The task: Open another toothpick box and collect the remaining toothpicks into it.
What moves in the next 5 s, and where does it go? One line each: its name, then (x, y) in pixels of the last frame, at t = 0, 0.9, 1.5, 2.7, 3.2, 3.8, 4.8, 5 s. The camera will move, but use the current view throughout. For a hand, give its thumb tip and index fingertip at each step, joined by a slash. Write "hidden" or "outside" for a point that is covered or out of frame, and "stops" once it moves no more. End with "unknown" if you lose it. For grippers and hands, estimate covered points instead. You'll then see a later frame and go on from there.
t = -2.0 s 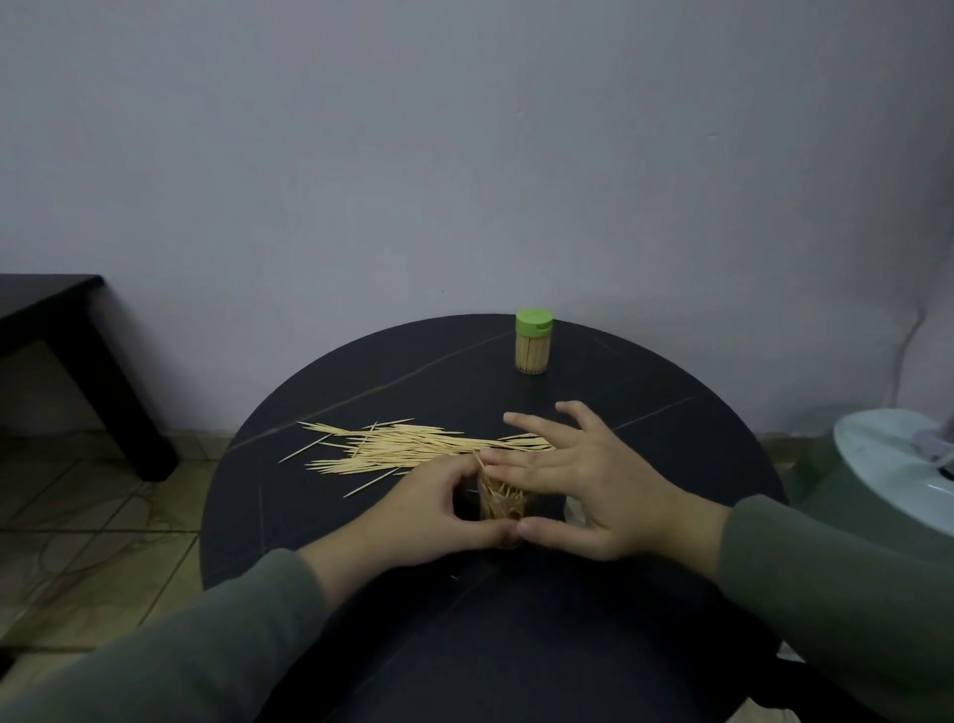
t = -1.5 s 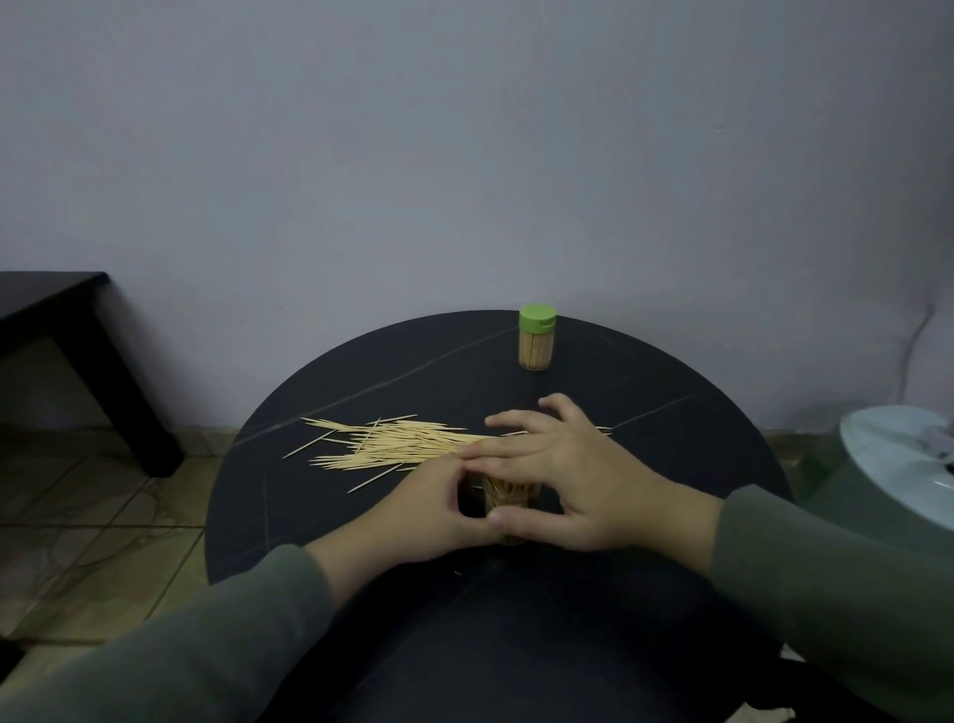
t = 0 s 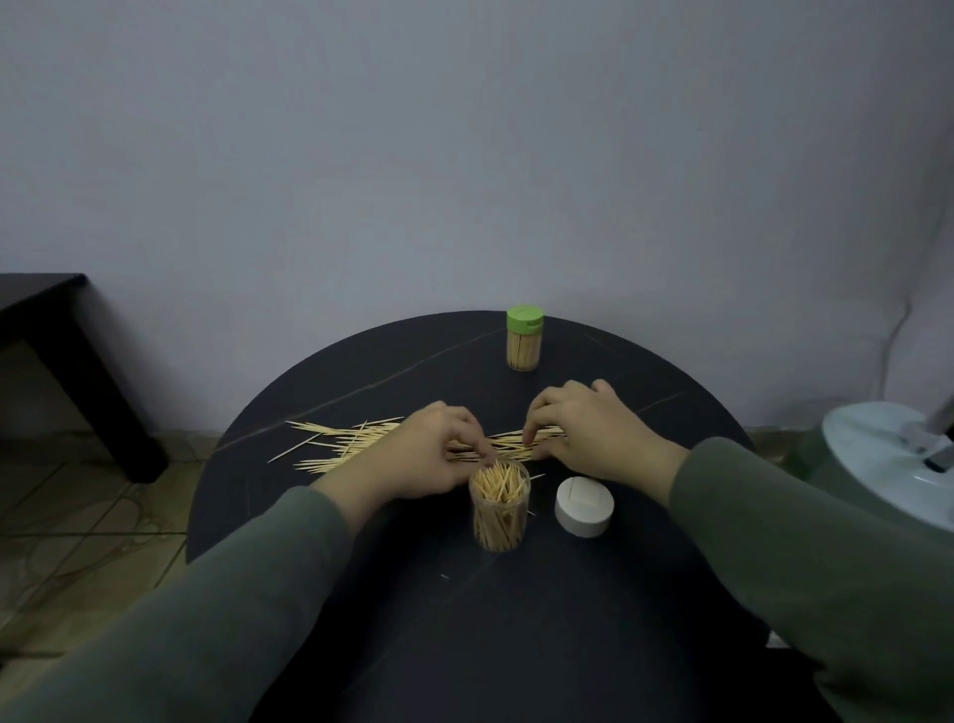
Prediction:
small bunch of toothpicks: hidden (475, 444) (488, 445) (467, 410) (464, 392) (460, 401) (488, 463) (495, 460)
small bunch of toothpicks: (529, 438) (529, 437) (521, 442) (521, 409) (519, 380) (518, 410) (502, 473) hidden
left hand: (492, 466)/(502, 459) (472, 451)/(473, 436) (495, 440)/(498, 432) (463, 409)/(471, 408) (465, 379)/(479, 370) (458, 395)/(473, 386) (501, 454)/(516, 442) (501, 450)/(510, 444)
right hand: (527, 445)/(516, 431) (537, 439)/(526, 422) (529, 437)/(521, 434) (528, 419)/(521, 415) (518, 398)/(502, 394) (517, 431)/(498, 425) (496, 474)/(485, 473) (502, 491)/(483, 442)

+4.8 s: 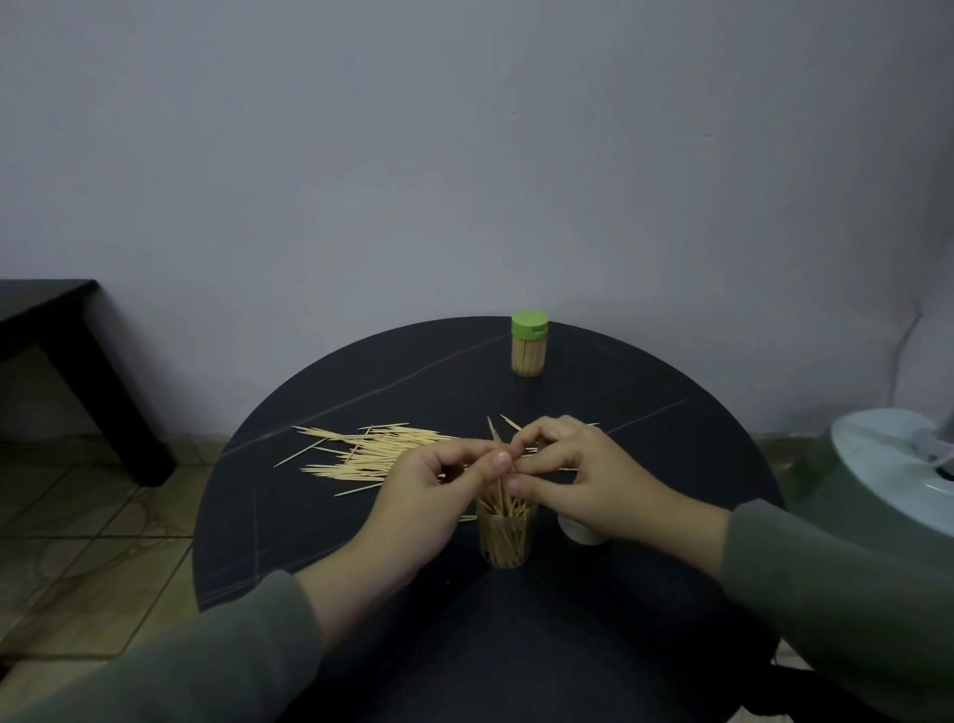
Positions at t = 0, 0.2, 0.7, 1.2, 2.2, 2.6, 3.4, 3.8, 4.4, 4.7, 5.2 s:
small bunch of toothpicks: hidden hidden hidden hidden hidden (532, 459) (549, 454) (552, 449) (542, 452) (545, 452) (551, 452)
left hand: (506, 461)/(521, 449) (506, 457)/(515, 451) (477, 486)/(509, 434) (489, 490)/(510, 456) (458, 521)/(458, 516) (482, 474)/(484, 466) (506, 455)/(510, 440) (518, 438)/(536, 413) (508, 449)/(514, 433) stops
right hand: (501, 481)/(490, 480) (507, 498)/(488, 449) (504, 535)/(491, 471) (502, 533)/(484, 477) (523, 493)/(524, 483) (543, 461)/(542, 457) (570, 444)/(559, 426) (566, 445)/(555, 415) (557, 443)/(544, 434) (563, 442)/(548, 432) (564, 438)/(551, 433)

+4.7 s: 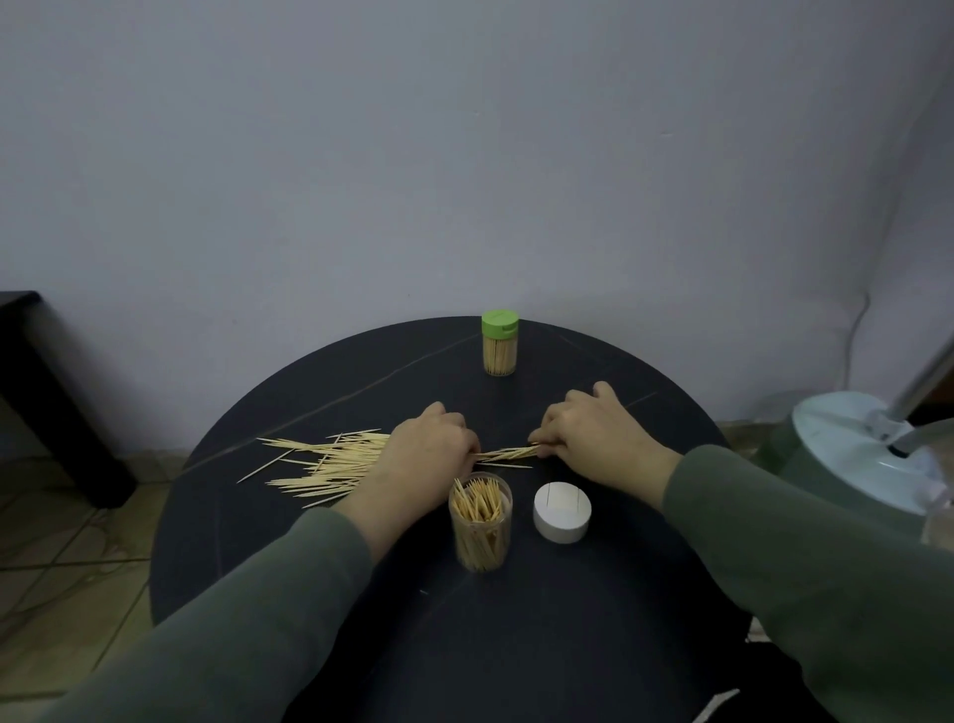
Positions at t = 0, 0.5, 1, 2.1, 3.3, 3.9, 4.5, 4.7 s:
small bunch of toothpicks: (477, 458) (482, 454) (480, 427) (463, 449) hidden hidden hidden hidden
small bunch of toothpicks: (519, 452) (524, 452) (526, 411) (490, 433) hidden hidden hidden hidden
left hand: (483, 446)/(487, 431) (484, 451)/(488, 432) (471, 421)/(476, 413) (457, 445)/(477, 434) (470, 457)/(477, 443) (478, 520)/(496, 478) (477, 523)/(492, 473) (478, 529)/(497, 490)
right hand: (535, 441)/(520, 431) (537, 437)/(524, 432) (537, 413)/(528, 410) (486, 455)/(468, 441) (468, 522)/(452, 443) (469, 525)/(459, 472) (468, 525)/(460, 467) (472, 532)/(469, 470)

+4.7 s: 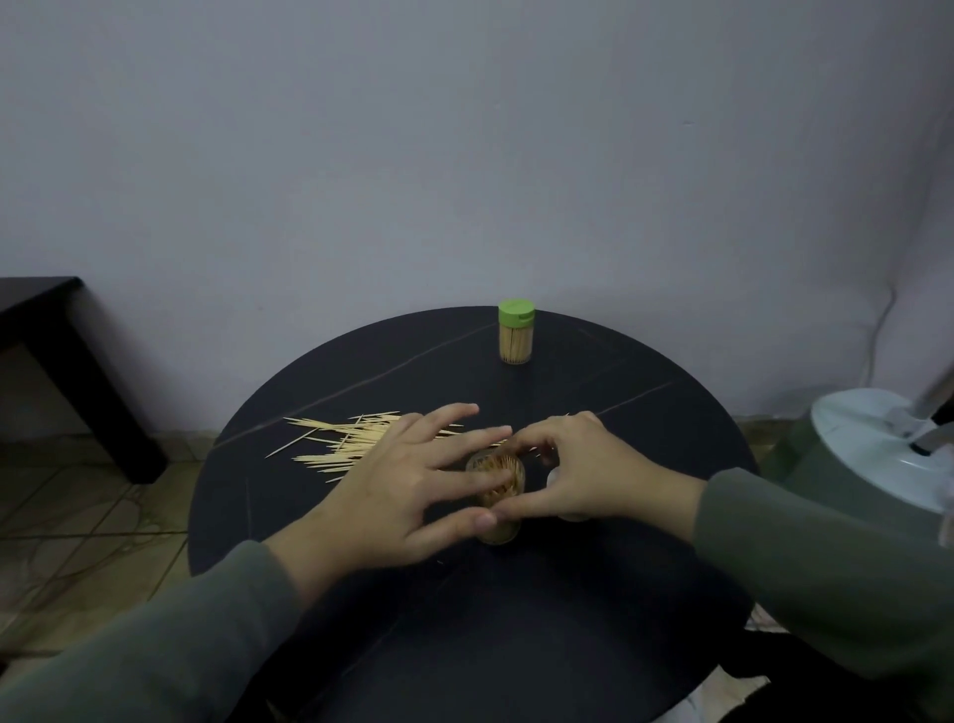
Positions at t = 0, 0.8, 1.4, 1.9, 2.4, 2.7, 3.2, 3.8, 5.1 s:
small bunch of toothpicks: hidden hidden hidden hidden hidden (491, 423) (491, 431) (488, 435) (485, 451)
small bunch of toothpicks: hidden (556, 438) (528, 434) (528, 436) (527, 421) (525, 423) (530, 424) (531, 426) (495, 436)
left hand: (493, 502)/(511, 469) (468, 478)/(468, 473) (477, 446)/(487, 412) (491, 430)/(501, 414) (495, 420)/(506, 379) (491, 418)/(494, 406) (484, 424)/(481, 411) (481, 437)/(476, 409) (484, 450)/(506, 449)
right hand: (487, 506)/(484, 450) (590, 430)/(585, 433) (547, 424)/(533, 412) (548, 422)/(533, 424) (547, 413)/(528, 411) (543, 414)/(532, 411) (549, 416)/(534, 416) (542, 417)/(527, 418) (493, 441)/(483, 429)

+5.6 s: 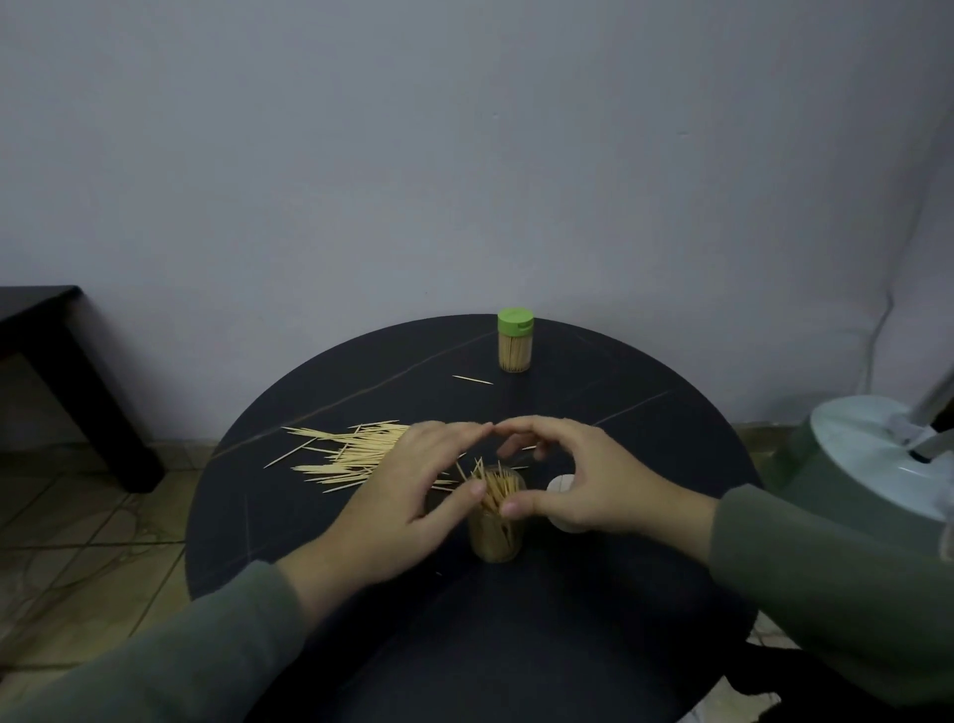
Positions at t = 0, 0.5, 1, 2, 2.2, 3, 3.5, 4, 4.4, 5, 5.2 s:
pile of loose toothpicks: (362, 452) (362, 452) (362, 452) (398, 455) (390, 454) (381, 457) (392, 453) (407, 449) (426, 443) (431, 440) (433, 435)
single toothpick: (473, 379) (473, 379) (473, 379) (465, 377) (456, 375) (403, 409) hidden hidden hidden hidden hidden
left hand: (489, 478)/(498, 422) (480, 482)/(497, 459) (502, 488)/(519, 478) (427, 431)/(432, 425) (357, 430)/(378, 402) (316, 426)/(334, 416) (360, 417)/(377, 412) (407, 487)/(403, 433) (409, 453)/(414, 445) (415, 437)/(416, 435) (414, 433)/(418, 427)
right hand: (492, 510)/(481, 426) (498, 533)/(489, 475) (531, 447)/(501, 418) (481, 402)/(480, 384) (463, 391)/(469, 369) (383, 421)/(393, 401) (412, 423)/(410, 423) (425, 463)/(422, 428) (448, 440)/(440, 432) (459, 429)/(455, 426) (466, 417)/(465, 420)

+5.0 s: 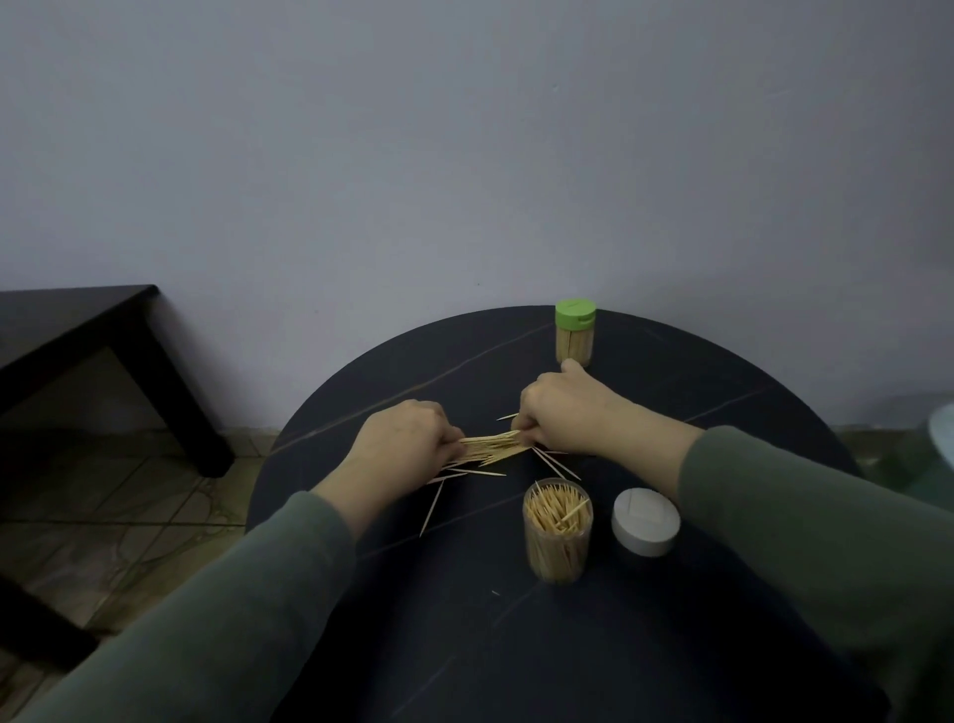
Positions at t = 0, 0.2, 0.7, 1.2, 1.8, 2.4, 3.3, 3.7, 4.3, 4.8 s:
pile of loose toothpicks: (487, 449) (490, 444) (512, 449) (421, 485) stops
small bunch of toothpicks: hidden hidden (491, 446) (507, 397) (527, 414) (537, 454) (537, 489) (537, 483) (542, 484) (544, 481)
small bunch of toothpicks: hidden hidden (543, 435) (550, 394) (565, 418) (563, 450) (558, 483) (552, 484) hidden hidden
left hand: (468, 439)/(469, 436) (467, 435)/(471, 428) (491, 440)/(494, 427) (500, 410)/(503, 404) (532, 429)/(551, 420) (545, 471)/(561, 462) (534, 488)/(553, 468) (542, 473)/(545, 464) (539, 478)/(553, 466) (527, 487)/(535, 477)
right hand: (515, 431)/(510, 427) (522, 419)/(521, 421) (546, 434)/(547, 430) (552, 409)/(548, 404) (563, 439)/(542, 427) (562, 464)/(542, 450) (543, 487)/(534, 468) (540, 478)/(534, 473) (532, 554)/(527, 458) (526, 537)/(527, 480)

